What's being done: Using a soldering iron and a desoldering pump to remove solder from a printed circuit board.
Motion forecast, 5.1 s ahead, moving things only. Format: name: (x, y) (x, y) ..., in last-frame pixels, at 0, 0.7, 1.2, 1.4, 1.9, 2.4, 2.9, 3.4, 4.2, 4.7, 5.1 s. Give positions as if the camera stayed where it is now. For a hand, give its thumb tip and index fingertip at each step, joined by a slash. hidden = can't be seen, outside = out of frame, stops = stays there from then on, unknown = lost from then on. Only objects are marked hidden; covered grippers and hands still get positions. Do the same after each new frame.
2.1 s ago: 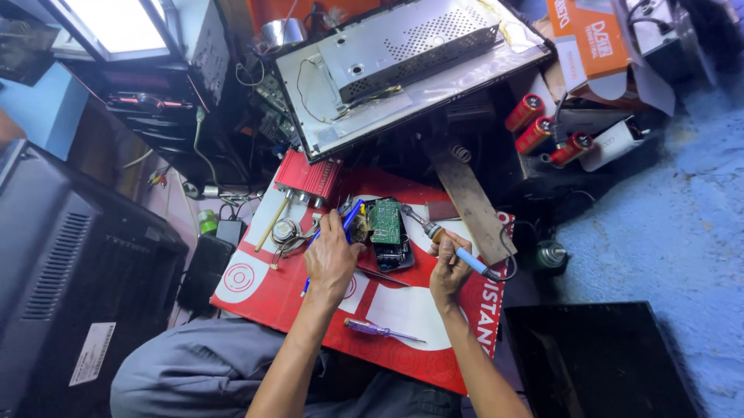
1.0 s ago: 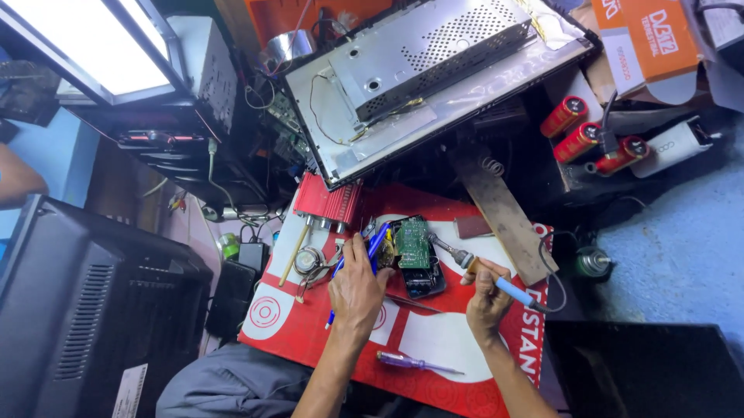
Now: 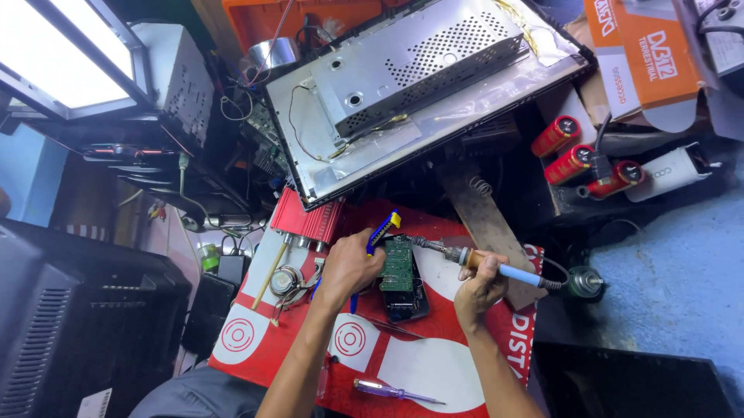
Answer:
soldering iron with light blue handle: (478, 261) (472, 255) (484, 251) (484, 253) (474, 264) (472, 261) (466, 262) (466, 249) (461, 263) stops
blue and yellow desoldering pump: (372, 243) (375, 243) (384, 242) (383, 243) (320, 272) (333, 300) (320, 277) (369, 287) (342, 243) (307, 244) (309, 260)
left hand: (380, 253)/(377, 246) (395, 255)/(375, 247) (401, 265)/(382, 249) (401, 263)/(383, 249) (330, 259)/(325, 252) (301, 275)/(344, 308) (327, 262)/(333, 258) (391, 290)/(372, 276) (360, 243)/(358, 231) (329, 243)/(329, 234) (316, 256)/(341, 250)
right hand: (494, 258)/(477, 255) (482, 253)/(466, 249) (494, 253)/(483, 246) (494, 252)/(482, 247) (493, 256)/(471, 258) (488, 257)/(467, 259) (480, 255)/(460, 255) (471, 247)/(466, 241) (475, 254)/(460, 259) stops

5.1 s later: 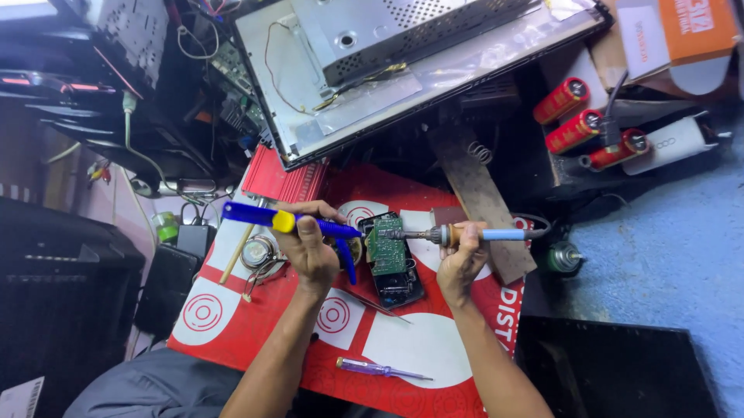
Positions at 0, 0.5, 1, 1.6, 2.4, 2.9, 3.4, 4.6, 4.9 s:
soldering iron with light blue handle: (457, 235) (451, 234) (453, 241) (452, 240) (450, 240) (450, 241) (450, 240) (445, 260) (448, 261)
blue and yellow desoldering pump: (292, 222) (300, 219) (303, 219) (304, 219) (295, 219) (336, 235) stops
left hand: (302, 217)/(328, 212) (319, 214)/(312, 205) (322, 215)/(319, 206) (326, 216)/(318, 207) (319, 211)/(310, 205) (354, 240)/(361, 232) stops
right hand: (472, 225)/(455, 228) (469, 224)/(450, 228) (468, 232)/(451, 235) (466, 230)/(450, 234) (455, 229)/(448, 232) (456, 231)/(449, 233) (456, 230)/(450, 232) (442, 257)/(446, 250) (445, 258)/(447, 253)

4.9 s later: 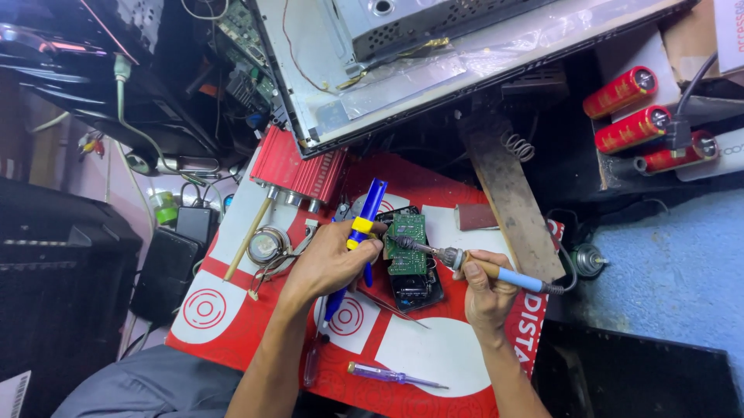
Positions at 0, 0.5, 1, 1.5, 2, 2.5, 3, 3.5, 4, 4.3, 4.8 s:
blue and yellow desoldering pump: (356, 238) (350, 235) (355, 241) (353, 240) (354, 246) (354, 246) (356, 247) (357, 248) (357, 247) (346, 232) (306, 218)
left hand: (376, 244)/(382, 235) (381, 242)/(388, 232) (374, 247)/(382, 235) (374, 245)/(376, 248) (375, 252)/(374, 257) (374, 255)/(367, 263) (378, 255)/(370, 263) (378, 256)/(370, 264) (377, 255)/(366, 263) (378, 245)/(375, 239) (339, 214)/(326, 204)

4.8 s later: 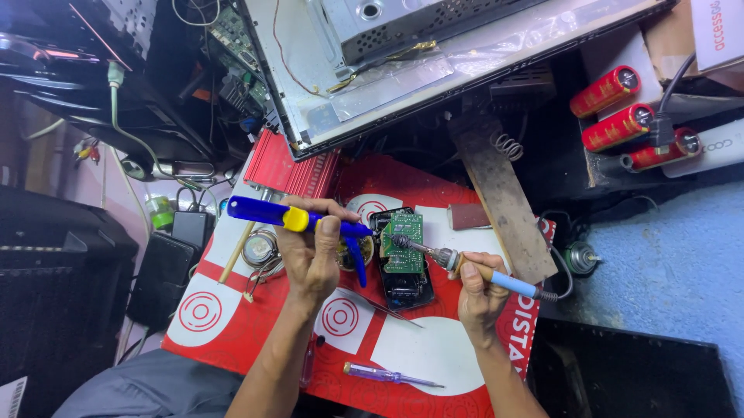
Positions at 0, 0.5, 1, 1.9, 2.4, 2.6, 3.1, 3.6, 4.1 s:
blue and yellow desoldering pump: (300, 219) (312, 214) (316, 214) (317, 215) (325, 227) (326, 227) (326, 227) (310, 223) (275, 208)
left hand: (332, 215)/(320, 206) (333, 209)/(327, 200) (336, 209)/(328, 201) (336, 212)/(328, 205) (356, 223)/(345, 216) (356, 224)/(344, 217) (354, 224)/(344, 218) (334, 218)/(346, 215) (280, 203)/(282, 191)

